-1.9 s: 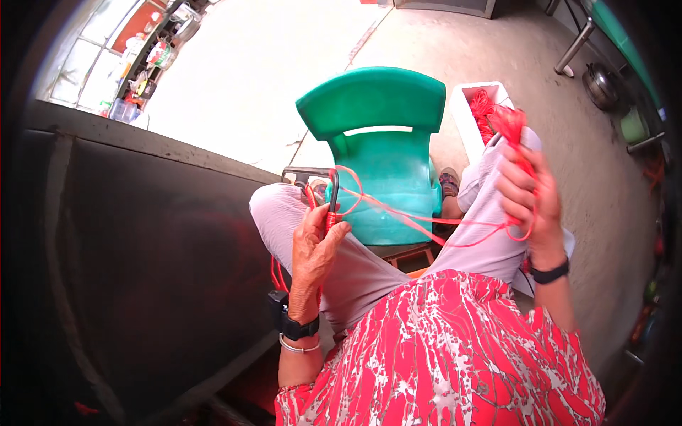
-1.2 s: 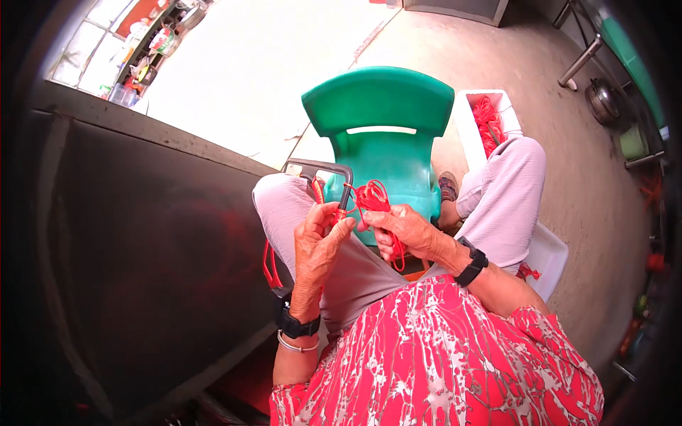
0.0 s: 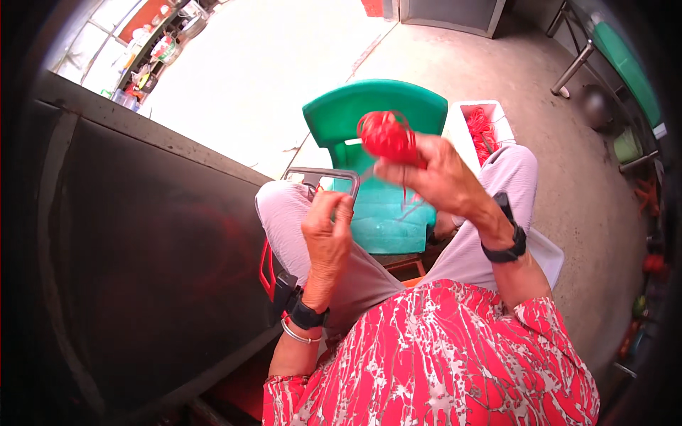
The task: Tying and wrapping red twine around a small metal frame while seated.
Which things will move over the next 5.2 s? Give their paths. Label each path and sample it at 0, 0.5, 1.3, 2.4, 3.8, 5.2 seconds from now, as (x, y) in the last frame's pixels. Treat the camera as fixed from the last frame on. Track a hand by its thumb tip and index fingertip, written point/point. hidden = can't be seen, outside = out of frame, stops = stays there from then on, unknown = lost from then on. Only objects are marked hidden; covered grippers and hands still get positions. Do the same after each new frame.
bundle of red twine: (389, 138) (340, 224) (330, 189) (376, 200) (324, 183) (476, 266)
metal frame partly wrapped in red twine: (332, 190) (332, 194) (324, 193) (323, 193) (323, 195) (319, 192)
left hand: (346, 200)/(348, 199) (315, 197)/(326, 195) (314, 189)/(322, 195) (348, 228)/(335, 200) (322, 191)/(317, 177) (339, 215)/(331, 199)
right hand: (381, 177)/(389, 163) (356, 230)/(352, 227) (346, 192)/(344, 173) (372, 208)/(371, 218) (341, 177)/(337, 166) (487, 267)/(478, 287)

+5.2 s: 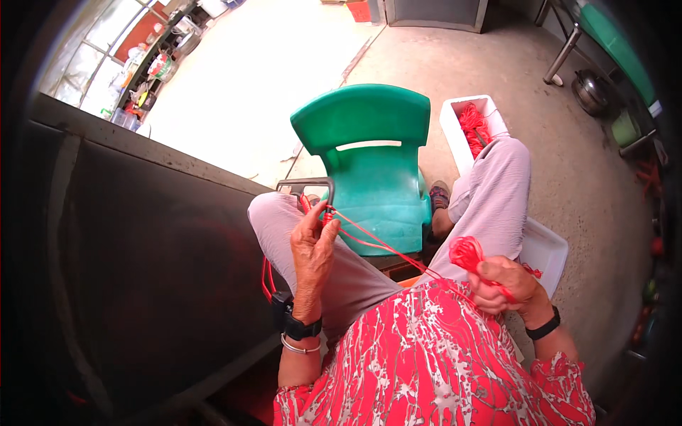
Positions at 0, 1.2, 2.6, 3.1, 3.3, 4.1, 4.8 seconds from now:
bundle of red twine: (472, 261) (368, 174) (320, 192) (474, 168) (469, 212) (367, 208) (416, 240)
left hand: (336, 221)/(327, 206) (347, 215)/(338, 208) (312, 200)/(314, 205) (328, 208)/(327, 204) (347, 226)/(333, 203) (345, 227)/(340, 209) (349, 229)/(342, 222)
right hand: (484, 261)/(476, 282) (362, 207)/(359, 206) (336, 201)/(327, 177) (484, 170)/(466, 186) (468, 234)/(466, 239) (358, 218)/(367, 227) (407, 262)/(396, 257)

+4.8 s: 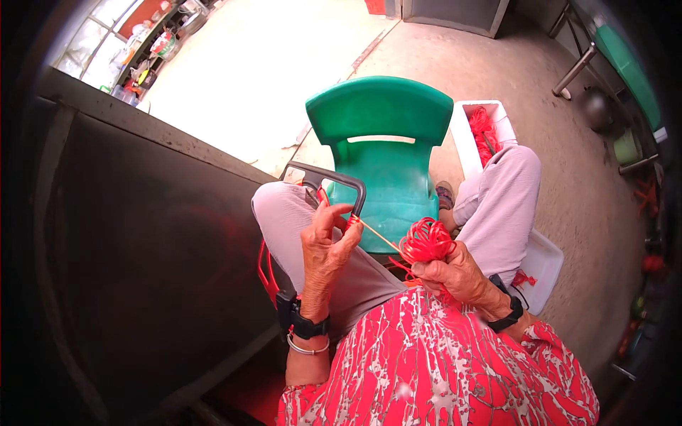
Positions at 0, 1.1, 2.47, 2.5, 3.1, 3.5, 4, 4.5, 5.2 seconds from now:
bundle of red twine: (427, 243) (463, 213) (403, 248) (392, 264) (345, 202) (334, 195) (537, 149) (380, 184) (384, 198)
metal frame partly wrapped in red twine: (335, 195) (326, 200) (335, 190) (335, 190) (330, 198) (320, 199) stops
left hand: (357, 225)/(349, 217) (367, 216)/(362, 205) (330, 189)/(337, 201) (328, 189)/(336, 200) (334, 208)/(335, 215) (324, 198)/(331, 200) (347, 219)/(336, 210) stops
right hand: (417, 264)/(406, 259) (456, 241)/(446, 227) (426, 243)/(403, 235) (414, 250)/(392, 243) (349, 202)/(348, 195) (349, 198)/(338, 179) (532, 168)/(536, 179) (380, 200)/(377, 211) (384, 205)/(362, 212)

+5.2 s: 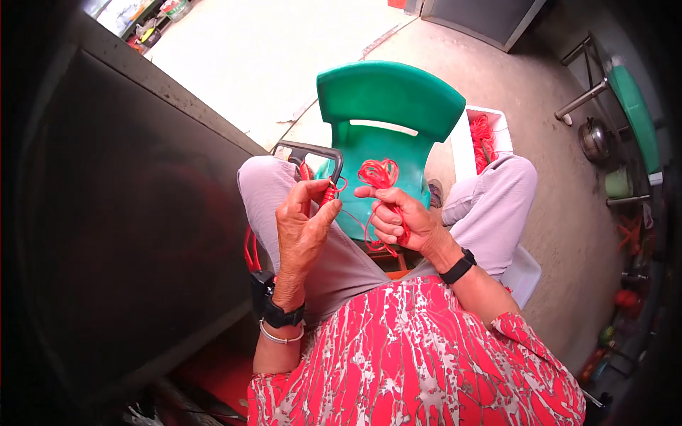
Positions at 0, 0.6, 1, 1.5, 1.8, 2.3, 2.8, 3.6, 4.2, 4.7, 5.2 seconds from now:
bundle of red twine: (380, 183) (396, 202) (416, 233) (435, 227) (428, 167) (328, 170) (352, 163) (372, 173) (521, 205) (379, 181) (321, 222)
metal frame partly wrapped in red twine: (317, 173) (302, 167) (320, 175) (321, 175) (325, 175) (326, 175) (326, 173) (318, 168) (315, 169) (319, 170) (325, 169)
left hand: (341, 202)/(328, 184) (321, 192)/(311, 166) (339, 204)/(329, 189) (341, 209)/(331, 194) (344, 206)/(334, 183) (333, 175)/(328, 156) (325, 188)/(326, 183) (321, 185)/(325, 176) (331, 191)/(331, 177) (337, 198)/(335, 182) (341, 199)/(337, 185)
right hand: (380, 190)/(356, 194) (385, 219)/(382, 233) (402, 258)/(404, 269) (421, 247)/(430, 263) (423, 189)/(430, 171) (346, 164)/(347, 161) (364, 184)/(360, 179) (379, 188)/(379, 174) (512, 219)/(510, 224) (364, 198)/(375, 216) (333, 245)/(339, 237)

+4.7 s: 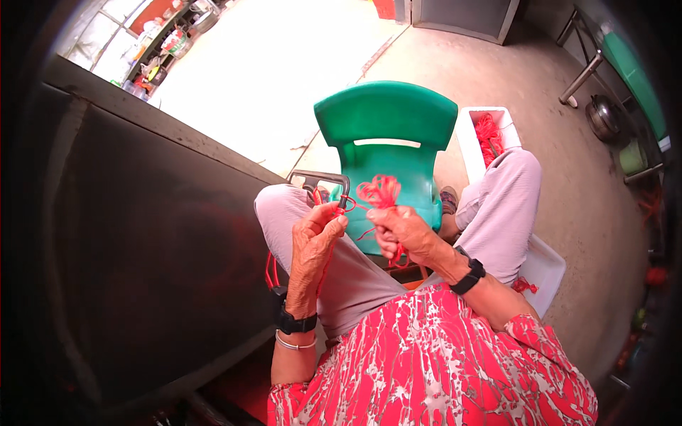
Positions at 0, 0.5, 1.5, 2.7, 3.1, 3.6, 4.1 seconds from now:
bundle of red twine: (383, 199) (329, 244) (337, 202) (380, 166) (449, 149) (487, 240) (390, 207)
left hand: (345, 220)/(343, 204) (350, 220)/(346, 207) (326, 190)/(334, 196) (346, 203)/(340, 198) (319, 189)/(325, 194) (358, 221)/(348, 199) (362, 224)/(352, 207)
right hand: (370, 217)/(383, 233) (342, 264)/(347, 256) (352, 220)/(358, 216) (397, 171)/(389, 155) (457, 159)/(442, 140) (485, 254)/(480, 244) (375, 216)/(380, 236)

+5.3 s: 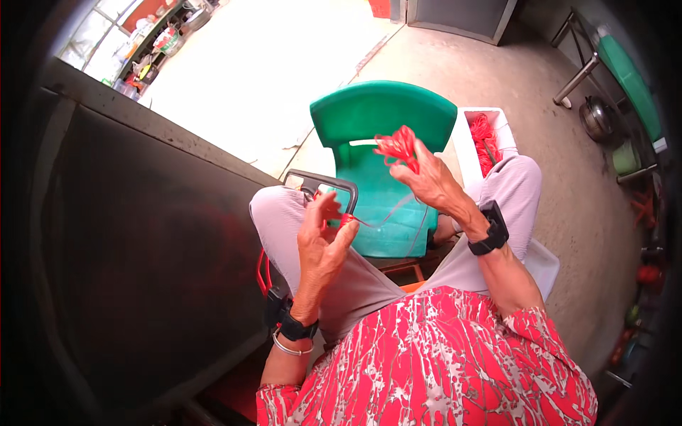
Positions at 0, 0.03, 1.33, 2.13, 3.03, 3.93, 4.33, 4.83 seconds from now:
bundle of red twine: (401, 149) (394, 143) (414, 145) (382, 188) (393, 250) (549, 185) (571, 193) (575, 201)
metal frame partly wrapped in red twine: (330, 196) (331, 196) (329, 196) (331, 193) (342, 193) (338, 183) (339, 182) (338, 190)
left hand: (352, 220)/(336, 197) (347, 217)/(328, 192) (345, 213)/(342, 207) (355, 214)/(347, 198) (359, 224)/(350, 219) (362, 200)/(354, 204) (362, 197)/(359, 197) (444, 216)/(452, 206)
right hand: (394, 165)/(401, 153) (391, 163)/(396, 149) (408, 172)/(407, 168) (376, 212)/(366, 207) (396, 274)/(394, 268) (565, 167)/(557, 171) (590, 180)/(582, 179) (597, 190)/(586, 185)

